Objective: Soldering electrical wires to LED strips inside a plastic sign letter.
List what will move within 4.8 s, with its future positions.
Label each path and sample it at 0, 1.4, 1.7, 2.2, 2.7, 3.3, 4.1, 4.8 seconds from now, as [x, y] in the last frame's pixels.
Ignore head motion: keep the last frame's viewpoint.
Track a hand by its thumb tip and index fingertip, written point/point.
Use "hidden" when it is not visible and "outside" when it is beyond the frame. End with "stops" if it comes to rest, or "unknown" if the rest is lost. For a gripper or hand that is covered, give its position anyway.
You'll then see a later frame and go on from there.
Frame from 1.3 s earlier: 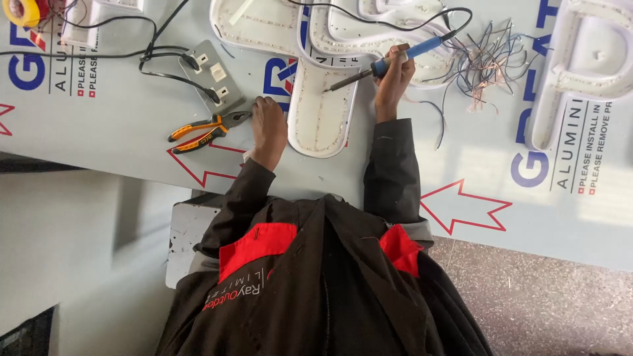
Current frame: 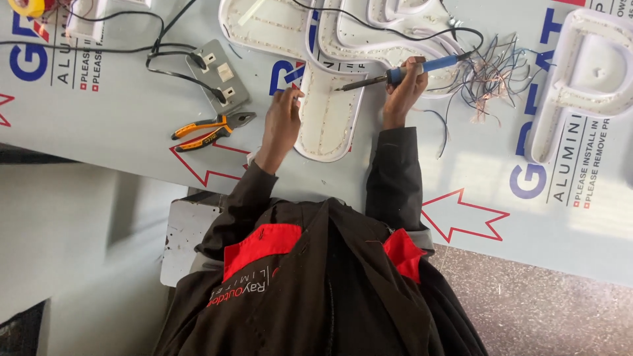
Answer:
blue-handled soldering iron: [400, 74] [403, 75] [402, 76] [389, 78] [381, 80] stops
short piece of solder wire: [295, 81] hidden hidden [318, 117] [326, 114] stops
left hand: [296, 104]/[302, 95] [316, 130]/[317, 130] [313, 129]/[316, 131] [320, 126]/[318, 126] [322, 122]/[322, 120] stops
right hand: [415, 58]/[409, 64] [421, 56]/[412, 68] [420, 55]/[409, 66] [401, 61]/[398, 71] [391, 62]/[389, 72] stops

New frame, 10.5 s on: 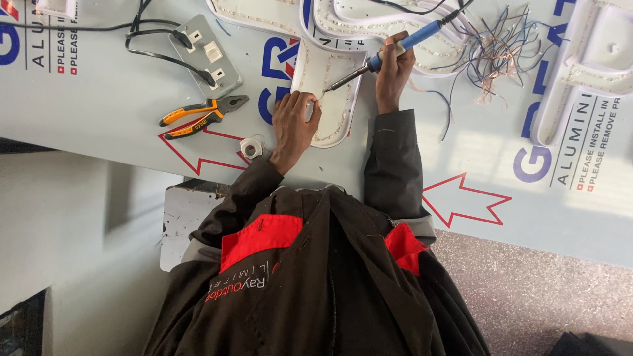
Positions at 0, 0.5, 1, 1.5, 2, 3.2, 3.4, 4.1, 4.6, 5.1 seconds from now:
blue-handled soldering iron: [379, 59] [381, 59] [401, 34] [410, 37] [402, 39] [388, 54] [386, 55] [384, 57] stops
short piece of solder wire: [320, 97] [321, 97] [325, 104] [330, 111] stops
thin blue electrical wire: [447, 103] [447, 103] [447, 103] [444, 99] hidden [320, 141] [320, 138] [313, 124] stops
left hand: [316, 102]/[314, 102] [316, 102]/[313, 103] [345, 107]/[342, 105] [438, 135]/[438, 140] [481, 132]/[485, 131] [322, 101]/[315, 105] stops
right hand: [390, 41]/[388, 50] [391, 40]/[388, 49] [426, 31]/[404, 32] [437, 33]/[414, 36] [417, 33]/[397, 38] [404, 37]/[398, 50] [400, 38]/[398, 51] [398, 36]/[394, 48] [395, 38]/[390, 50] [392, 39]/[388, 49]

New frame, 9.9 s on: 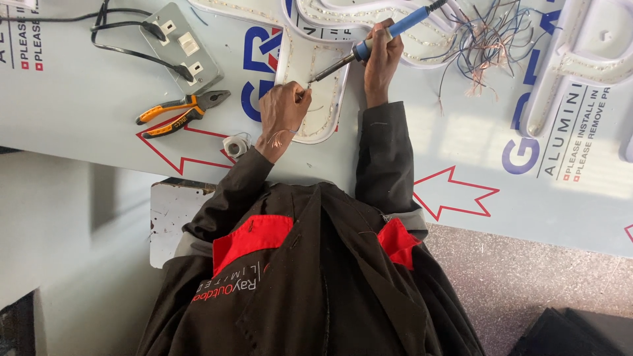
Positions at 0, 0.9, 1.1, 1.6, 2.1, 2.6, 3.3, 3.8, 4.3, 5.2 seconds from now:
blue-handled soldering iron: [366, 47] [370, 46] [371, 46] [370, 45] [375, 44] [373, 51] [345, 32] [341, 33] stops
short piece of solder wire: [315, 109] [315, 109] [315, 109] [315, 109] [315, 109] [312, 99] [309, 87] stops
thin blue electrical wire: [291, 129] [292, 127] [293, 126] [293, 123] [311, 110] stops
left hand: [309, 91]/[299, 103] [309, 90]/[299, 102] [310, 90]/[300, 102] [309, 90]/[298, 103] [290, 77]/[287, 80] [311, 111]/[308, 110] stops
right hand: [378, 27]/[374, 39] [386, 24]/[380, 38] [386, 25]/[380, 35] [387, 24]/[379, 35] [392, 23]/[384, 34] [389, 28]/[383, 41] [347, 1]/[353, 18] [340, 4]/[346, 18] [338, 7]/[344, 23] [337, 6]/[347, 24]

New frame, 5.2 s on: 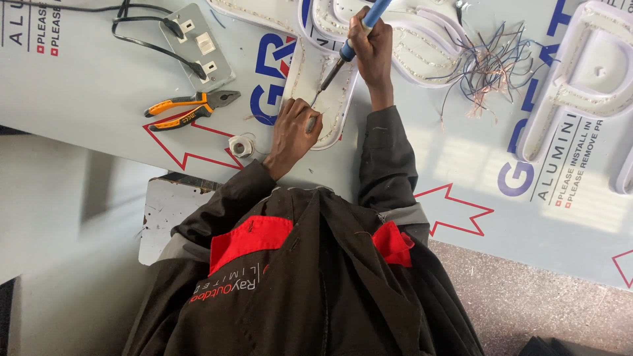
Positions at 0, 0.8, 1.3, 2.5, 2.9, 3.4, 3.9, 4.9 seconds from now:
blue-handled soldering iron: [351, 46] [403, 37] [421, 30] [417, 35] [412, 34] [406, 35] [404, 38] [389, 46]
thin dark electrical wire: hidden hidden hidden [333, 134] [333, 148] [314, 114] [318, 115] [311, 108]
left hand: [321, 115]/[315, 118] [318, 119]/[316, 120] [456, 100]/[439, 99] [333, 155]/[308, 158] [341, 135]/[331, 142] [310, 112]/[303, 91] [310, 112]/[321, 117] [316, 107]/[313, 110]
right hand: [352, 20]/[359, 38] [428, 14]/[414, 26] [444, 13]/[431, 28] [440, 22]/[426, 31] [437, 21]/[422, 30] [429, 19]/[416, 32] [426, 22]/[413, 33] [408, 24]/[398, 39]

